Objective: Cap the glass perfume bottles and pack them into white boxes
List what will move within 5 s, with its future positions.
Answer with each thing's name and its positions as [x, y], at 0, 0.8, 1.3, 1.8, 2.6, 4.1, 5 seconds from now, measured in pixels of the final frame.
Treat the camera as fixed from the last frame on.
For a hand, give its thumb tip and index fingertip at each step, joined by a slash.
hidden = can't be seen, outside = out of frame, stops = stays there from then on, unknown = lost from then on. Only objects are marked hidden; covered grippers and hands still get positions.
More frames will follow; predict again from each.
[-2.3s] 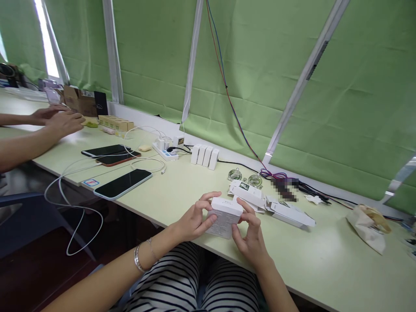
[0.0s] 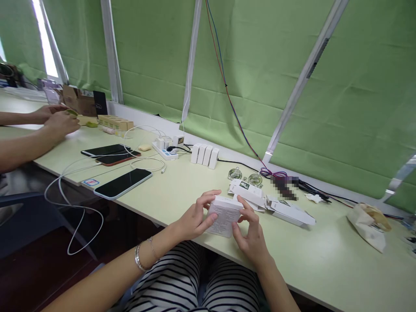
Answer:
right hand: [237, 223]/[239, 213] [237, 223]/[239, 213] [237, 223]/[239, 214] [236, 224]/[239, 214] [236, 223]/[240, 200] [239, 222]/[237, 212] [239, 222]/[240, 204]

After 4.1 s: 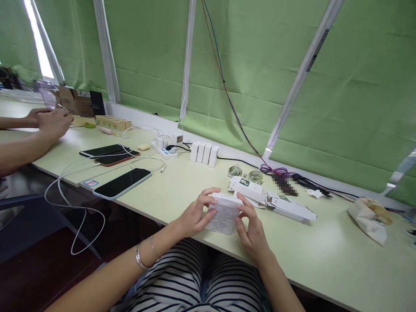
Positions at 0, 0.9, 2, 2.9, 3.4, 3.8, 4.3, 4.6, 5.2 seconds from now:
white perfume box with green picture: [224, 213] [223, 213] [223, 213] [223, 213] [232, 210] [232, 212] [232, 206] [225, 210] [222, 205]
left hand: [213, 210]/[216, 204] [213, 210]/[217, 204] [214, 210]/[216, 197] [215, 208]/[220, 198] [214, 204]/[225, 192] [215, 207]/[226, 194] [221, 220]/[225, 190] [227, 231]/[230, 216] [212, 201]/[217, 183]
right hand: [239, 218]/[236, 208] [239, 219]/[239, 201] [239, 218]/[234, 203] [236, 217]/[234, 200] [243, 206]/[246, 200] [245, 206]/[245, 202] [238, 214]/[243, 201] [230, 225]/[232, 207] [235, 213]/[234, 202]

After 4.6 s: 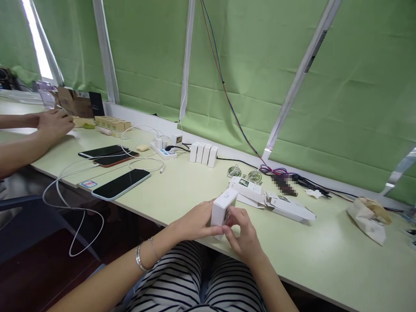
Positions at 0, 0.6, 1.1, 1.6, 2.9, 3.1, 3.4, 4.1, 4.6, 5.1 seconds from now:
left hand: [226, 232]/[230, 216] [212, 201]/[216, 184] [212, 199]/[215, 184] [213, 201]/[217, 188] [219, 215]/[210, 180] [218, 212]/[211, 180] [218, 215]/[217, 184] [219, 214]/[220, 190] stops
right hand: [229, 226]/[231, 207] [234, 214]/[234, 203] [230, 215]/[226, 211] [236, 210]/[230, 213] [227, 217]/[221, 218] [227, 218]/[221, 219] [226, 218]/[221, 219] stops

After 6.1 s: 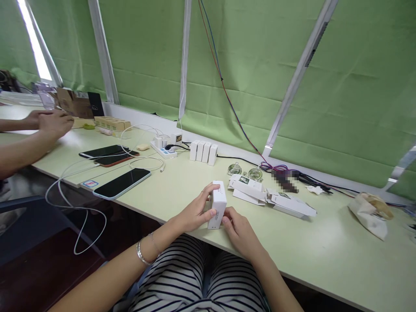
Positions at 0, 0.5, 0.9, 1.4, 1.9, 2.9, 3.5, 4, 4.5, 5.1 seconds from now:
white perfume box with green picture: [216, 205] [217, 205] [217, 204] [222, 221] [213, 191] [216, 163] [218, 153] stops
white perfume box with green picture: [248, 185] [248, 185] [248, 185] [248, 185] [248, 185] [248, 185] [248, 185] [248, 185] [248, 182] [242, 178]
left hand: [217, 210]/[220, 187] [216, 208]/[219, 187] [221, 218]/[209, 179] [214, 228]/[226, 215] [218, 205]/[210, 175] [213, 171]/[215, 153] [222, 159]/[219, 154] [223, 160]/[222, 150] [248, 183]/[250, 172] [236, 191]/[245, 169]
right hand: [224, 217]/[219, 216] [229, 218]/[220, 217] [228, 218]/[220, 220] [232, 209]/[223, 208] [229, 211]/[222, 213] [226, 212]/[219, 220] [227, 212]/[220, 219] [224, 214]/[218, 221] [221, 216]/[215, 220] [225, 212]/[218, 216]

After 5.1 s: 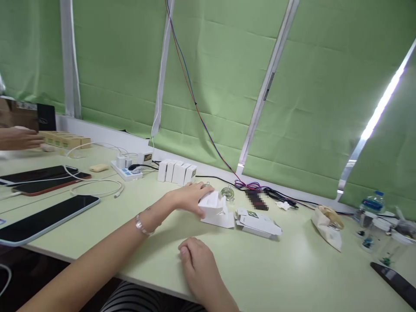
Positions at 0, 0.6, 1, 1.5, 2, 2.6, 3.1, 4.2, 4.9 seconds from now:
white perfume box with green picture: [209, 202] [173, 245] [178, 247] [176, 248] [175, 252] [174, 250] stops
left hand: [202, 218]/[214, 191] [164, 264]/[175, 240] [169, 266]/[179, 244] [160, 273]/[178, 233] [159, 275]/[178, 236] [162, 270]/[178, 236] stops
right hand: [186, 247]/[178, 254] [203, 240]/[199, 232] [202, 246]/[197, 233] [203, 244]/[198, 238] [189, 282]/[196, 238] [191, 275]/[196, 243] [191, 289]/[197, 240] [189, 272]/[200, 232] [189, 270]/[204, 229]

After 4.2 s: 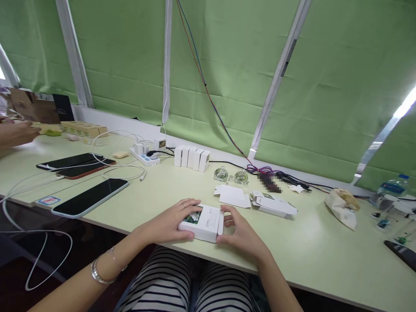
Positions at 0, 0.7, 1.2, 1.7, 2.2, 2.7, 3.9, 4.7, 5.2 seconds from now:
white perfume box with green picture: [201, 222] [202, 222] [202, 223] [201, 223] [200, 225] [200, 224] [200, 211] [184, 197] [182, 194]
white cardboard insert: [233, 196] [233, 196] [233, 196] [233, 196] [233, 196] [233, 196] [233, 196] [226, 198] [227, 212]
left hand: [193, 238]/[202, 211] [192, 237]/[202, 212] [192, 238]/[202, 212] [192, 237]/[202, 212] [190, 237]/[203, 215] [189, 236]/[203, 215] [185, 209]/[196, 209] [178, 207]/[186, 197] [227, 221]/[232, 204]
right hand: [216, 241]/[221, 209] [216, 239]/[224, 206] [228, 213]/[228, 214] [220, 237]/[224, 219] [217, 239]/[221, 221] [217, 236]/[217, 222] [232, 225]/[222, 212] [225, 209]/[230, 192] [225, 216]/[226, 196]

